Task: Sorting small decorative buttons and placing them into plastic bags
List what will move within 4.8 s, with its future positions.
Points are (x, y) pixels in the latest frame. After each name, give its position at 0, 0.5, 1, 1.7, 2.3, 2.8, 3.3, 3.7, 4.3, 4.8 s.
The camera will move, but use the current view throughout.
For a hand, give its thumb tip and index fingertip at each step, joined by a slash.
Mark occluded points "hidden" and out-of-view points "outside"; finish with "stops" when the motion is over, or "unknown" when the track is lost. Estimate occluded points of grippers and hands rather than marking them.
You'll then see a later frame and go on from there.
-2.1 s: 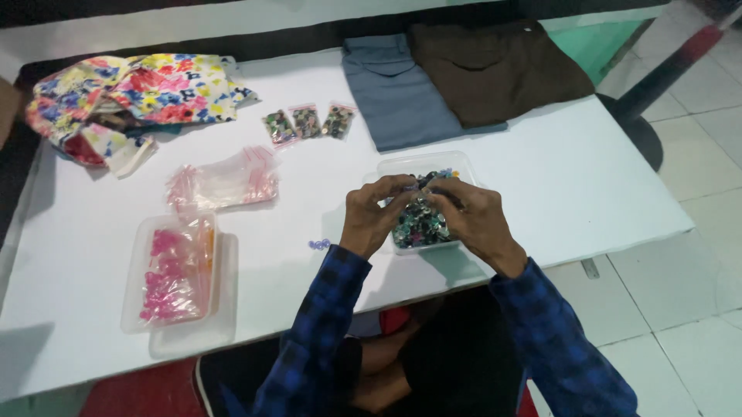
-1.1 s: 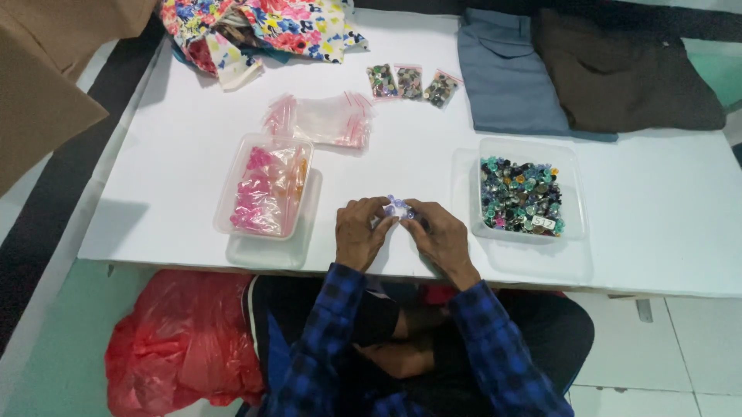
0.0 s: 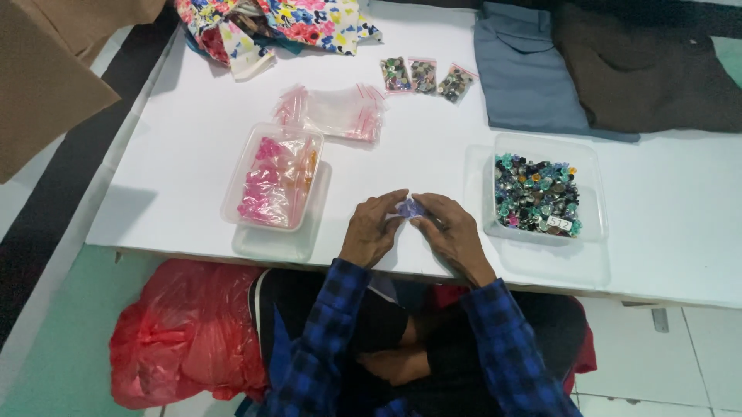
left hand: (400, 220)/(407, 193) (398, 220)/(402, 190) (400, 218)/(402, 197) (404, 216)/(403, 191) (407, 219)/(407, 197) (420, 208)/(425, 185) (515, 182)/(531, 178) (507, 185)/(521, 176) (537, 179)/(545, 176) (540, 183)/(536, 177)
right hand: (412, 217)/(413, 196) (417, 223)/(419, 196) (423, 213)/(419, 195) (417, 215)/(415, 190) (423, 215)/(420, 195) (439, 219)/(444, 193) (574, 176)/(564, 164) (549, 187)/(550, 176) (580, 177)/(573, 167) (587, 174)/(577, 162)

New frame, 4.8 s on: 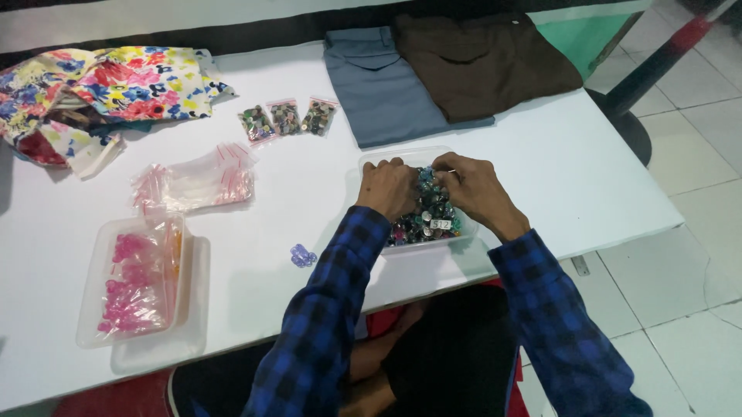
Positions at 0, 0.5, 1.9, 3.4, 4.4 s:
left hand: (409, 194)/(406, 188) (399, 184)/(403, 182) (428, 182)/(429, 171) (389, 200)/(391, 203) (390, 191)/(386, 193)
right hand: (439, 176)/(429, 166) (444, 172)/(435, 165) (439, 178)/(439, 153) (418, 211)/(413, 205) (407, 217)/(410, 211)

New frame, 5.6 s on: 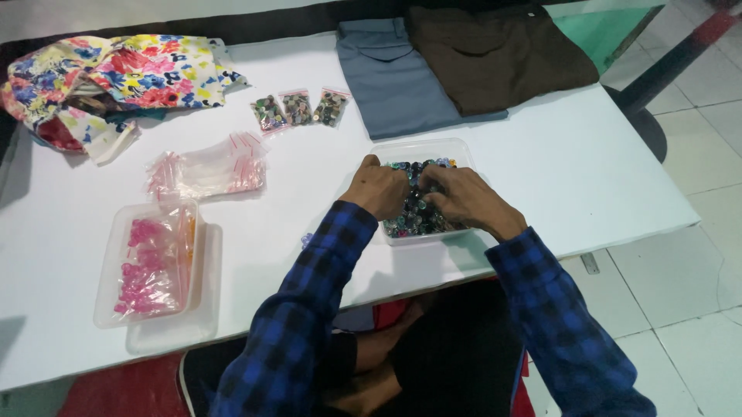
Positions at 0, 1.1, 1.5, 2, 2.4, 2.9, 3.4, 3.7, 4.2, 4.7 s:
left hand: (399, 192)/(394, 201) (400, 191)/(401, 188) (389, 189)/(397, 176) (392, 182)/(397, 176) (392, 183)/(398, 175) (394, 180)/(398, 174) (397, 187)/(398, 180) (398, 183)/(398, 177) (330, 251)/(320, 243) (298, 271)/(295, 267)
right hand: (427, 199)/(421, 184) (433, 194)/(421, 181) (413, 206)/(410, 193) (434, 198)/(428, 192) (421, 188)/(417, 181) (417, 183)/(411, 174) (414, 188)/(408, 176) (411, 183)/(401, 175) (336, 254)/(327, 248) (310, 268)/(308, 264)

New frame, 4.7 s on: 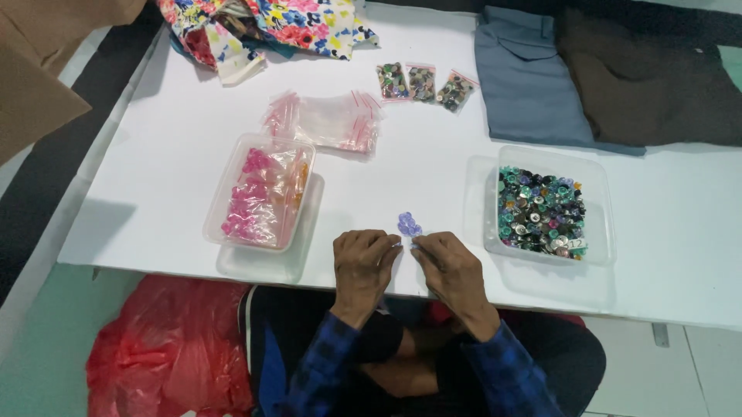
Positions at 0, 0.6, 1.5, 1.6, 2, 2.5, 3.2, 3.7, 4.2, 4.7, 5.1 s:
small clear zip bag: hidden hidden hidden hidden (327, 112) (327, 112) (321, 116) (360, 109) (380, 193) (401, 211) (427, 242)
left hand: (398, 246)/(399, 241) (400, 244)/(395, 221) (392, 229)/(384, 206) (380, 207)/(374, 187) (363, 167)/(338, 131) (368, 165)/(344, 139) (366, 163)/(342, 137) (380, 161)/(347, 132) (376, 184)/(368, 185) (401, 223)/(344, 211) (433, 234)/(428, 234)
right hand: (414, 248)/(415, 243) (407, 245)/(417, 205) (404, 233)/(412, 194) (404, 211)/(404, 186) (354, 111)/(348, 86) (355, 124)/(352, 117) (361, 115)/(348, 106) (381, 107)/(376, 103) (399, 194)/(402, 183) (429, 220)/(430, 218) (435, 245)/(423, 238)

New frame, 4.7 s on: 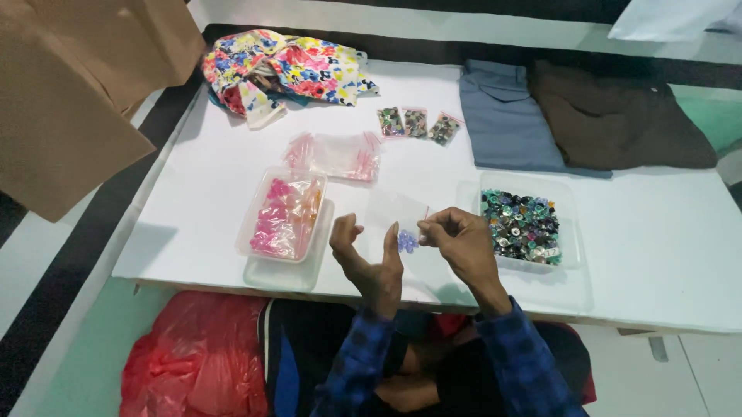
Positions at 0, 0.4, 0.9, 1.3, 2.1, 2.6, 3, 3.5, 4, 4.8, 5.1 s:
small clear zip bag: (398, 218) (418, 239) (408, 235) (411, 247) (369, 242) (371, 246) (384, 244) (390, 239) (381, 239) (388, 237) (388, 238)
left hand: (397, 226)/(353, 217) (423, 234)/(419, 234) (397, 241)/(405, 233) (409, 244)/(416, 225) (362, 236)/(356, 235) (363, 239)/(363, 235) (374, 239)/(373, 232) (382, 234)/(384, 218) (376, 232)/(377, 219) (383, 230)/(381, 222) (382, 231)/(381, 224)
right hand: (420, 225)/(422, 224) (425, 243)/(415, 238) (426, 250)/(404, 239) (432, 250)/(426, 255) (421, 238)/(412, 221) (420, 238)/(414, 233) (422, 232)/(420, 220) (403, 231)/(392, 216) (420, 224)/(412, 212) (400, 221)/(393, 213) (400, 220)/(391, 209)

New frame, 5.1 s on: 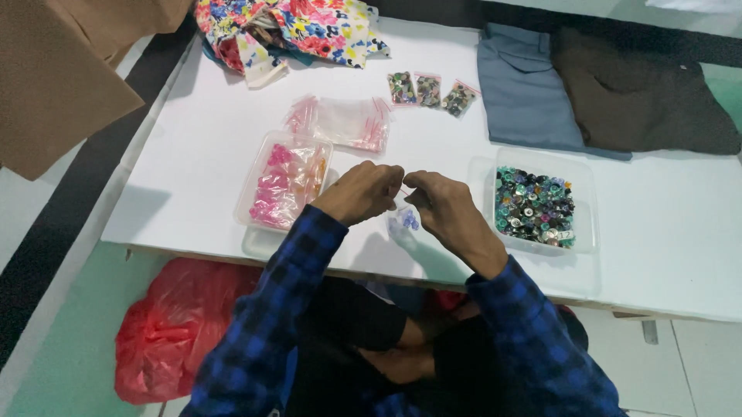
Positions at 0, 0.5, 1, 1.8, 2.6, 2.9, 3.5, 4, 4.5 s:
small purple buttons: (409, 220) (408, 217) (405, 217) (375, 216) (383, 219) (369, 214) (377, 218) (389, 232) (403, 244)
small clear zip bag: (398, 213) (381, 206) (387, 210) (376, 205) (384, 207) (370, 202) (379, 206) (393, 216) (403, 233)
left hand: (391, 205)/(390, 197) (375, 200)/(373, 192) (381, 205)/(377, 198) (366, 200)/(362, 193) (371, 202)/(371, 196) (358, 198)/(357, 194) (370, 202)/(365, 195) (402, 217)/(389, 165) (403, 222)/(396, 213)
right hand: (412, 194)/(403, 182) (416, 222)/(410, 213) (416, 200)/(411, 187) (407, 227)/(396, 216) (390, 193)/(386, 175) (401, 217)/(400, 204) (384, 196)/(380, 180) (404, 215)/(403, 170) (405, 218)/(396, 220)

